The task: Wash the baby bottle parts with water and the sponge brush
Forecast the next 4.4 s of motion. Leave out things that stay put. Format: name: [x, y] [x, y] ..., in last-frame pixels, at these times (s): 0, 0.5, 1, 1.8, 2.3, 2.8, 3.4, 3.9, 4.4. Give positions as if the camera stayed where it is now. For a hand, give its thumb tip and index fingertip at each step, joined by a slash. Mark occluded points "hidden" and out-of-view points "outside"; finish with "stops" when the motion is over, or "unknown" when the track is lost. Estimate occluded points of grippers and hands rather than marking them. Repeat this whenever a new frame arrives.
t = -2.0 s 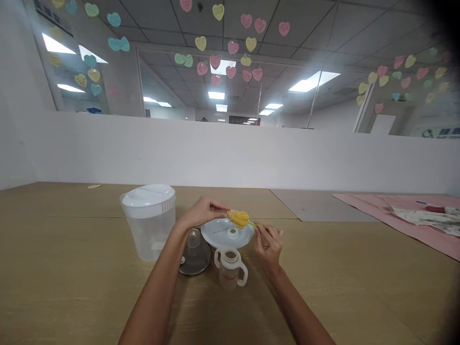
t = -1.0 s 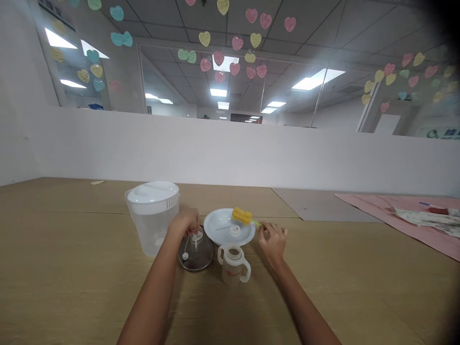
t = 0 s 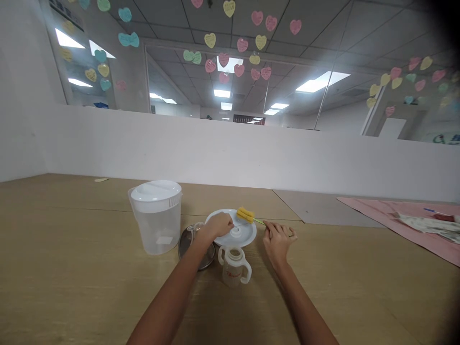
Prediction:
yellow sponge brush with green handle: [254, 219] [254, 220] [252, 222] [250, 221] [251, 221] [252, 220] [262, 209] [257, 208] [248, 217]
baby bottle with white handles: [234, 266] [234, 266] [234, 266] [234, 266] [234, 266] [234, 266] [234, 266] [230, 216] [219, 211]
white screw collar ring: [236, 231] [234, 228] [232, 226] [204, 227] [201, 245] [203, 248] stops
left hand: [230, 225]/[228, 231] [233, 237]/[231, 237] [230, 227]/[230, 226] [205, 230]/[206, 220] [207, 249]/[200, 242] [205, 242]/[208, 234] [230, 271]/[244, 250] [233, 220]/[235, 201] [225, 219]/[229, 203]

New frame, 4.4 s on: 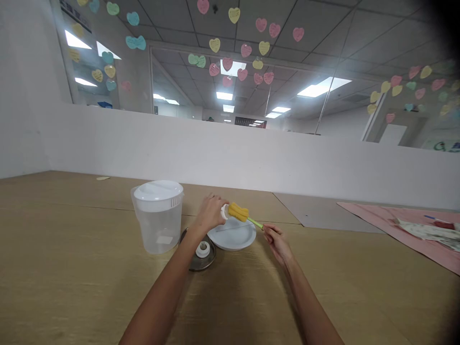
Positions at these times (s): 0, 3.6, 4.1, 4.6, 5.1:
yellow sponge brush with green handle: [249, 218] [263, 248] stops
baby bottle with white handles: [220, 212] [246, 272] stops
bottle straw with disc and weighted ball: hidden [224, 213] [229, 217] [232, 218] [233, 219]
left hand: [225, 220]/[230, 204] [225, 217]/[223, 212] [232, 219]/[231, 219] [236, 220]/[236, 221] [235, 218]/[235, 221]
right hand: [264, 227]/[263, 226] [272, 226]/[277, 228] unknown

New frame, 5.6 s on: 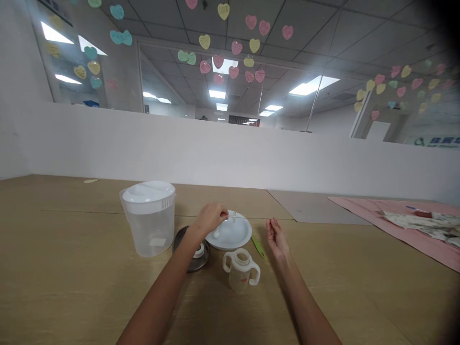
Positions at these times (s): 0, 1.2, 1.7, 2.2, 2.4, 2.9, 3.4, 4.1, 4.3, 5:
bottle straw with disc and weighted ball: [224, 218] [223, 217] [223, 217] [223, 217] [224, 218] [223, 219] [228, 222] [228, 219] [227, 218] [235, 221]

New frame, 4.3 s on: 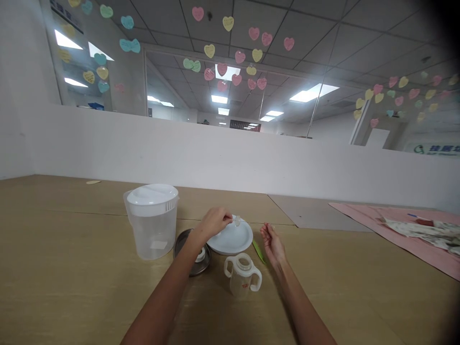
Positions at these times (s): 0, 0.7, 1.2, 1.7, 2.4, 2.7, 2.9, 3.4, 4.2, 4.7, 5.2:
bottle straw with disc and weighted ball: [229, 222] [236, 225] [239, 227] [233, 226] [230, 239] [229, 228] [238, 218] [250, 228] [252, 236] [245, 261] [245, 263]
thin wire straw brush: [250, 223] [250, 226] [249, 227] [263, 231] [250, 231] [247, 234] [245, 235] hidden hidden hidden [239, 238]
left hand: [232, 221]/[233, 223] [237, 223]/[235, 228] [242, 229]/[243, 234] [239, 224]/[239, 228] [226, 241]/[231, 244] [230, 225]/[234, 228] [238, 218]/[241, 221] [251, 228]/[255, 232] [255, 237]/[258, 241] [239, 258]/[244, 260] [219, 242]/[226, 238]
right hand: [266, 224]/[267, 225] [260, 226]/[261, 226] [256, 227]/[253, 229] [285, 227]/[284, 231] [272, 225]/[270, 230] [267, 226]/[265, 231] [262, 228]/[260, 232] [260, 228]/[258, 234] stops

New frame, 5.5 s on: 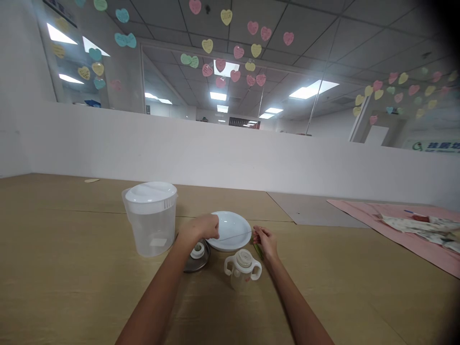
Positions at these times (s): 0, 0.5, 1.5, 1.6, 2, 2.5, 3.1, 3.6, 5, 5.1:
white screw collar ring: [198, 250] [195, 248] [250, 229] [250, 229] [248, 228] [246, 232] [249, 226] [249, 229] stops
left hand: [216, 239]/[217, 238] [196, 244]/[199, 239] [246, 224]/[248, 225] [249, 225]/[249, 225] [249, 225]/[249, 225] [248, 230]/[242, 233] [246, 228]/[249, 221] [247, 227]/[250, 223] [248, 225]/[253, 227] [247, 226]/[253, 228]
right hand: [255, 227]/[254, 231] [256, 226]/[254, 230] [250, 227]/[249, 223] [251, 227]/[251, 223] [251, 227]/[249, 223] [247, 231]/[246, 228] [251, 225]/[252, 222] [249, 229]/[249, 230] [250, 227]/[248, 224] [249, 227]/[248, 226]

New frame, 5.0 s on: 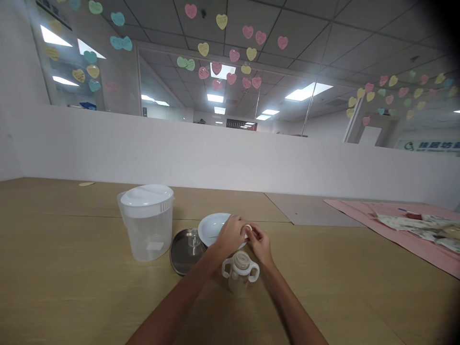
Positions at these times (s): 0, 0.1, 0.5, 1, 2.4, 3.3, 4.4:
baby bottle with white handles: [240, 273] [240, 273] [240, 273] [240, 273] [236, 271] [221, 271] [216, 261]
white screw collar ring: [247, 232] [247, 233] [248, 230] [250, 232] [243, 255] [221, 260] [216, 252]
clear silicone nipple: hidden hidden hidden hidden [245, 250] [223, 250] [217, 243]
left hand: [245, 227]/[250, 229] [244, 228]/[250, 230] [248, 227]/[254, 226] [246, 227]/[254, 227] [241, 267]/[236, 235] [218, 272]/[217, 250] [215, 264]/[212, 231]
right hand: [247, 228]/[246, 225] [247, 229]/[246, 228] [248, 227]/[248, 226] [248, 228]/[248, 228] [244, 258]/[245, 243] [232, 256]/[230, 257] [219, 249]/[213, 240]

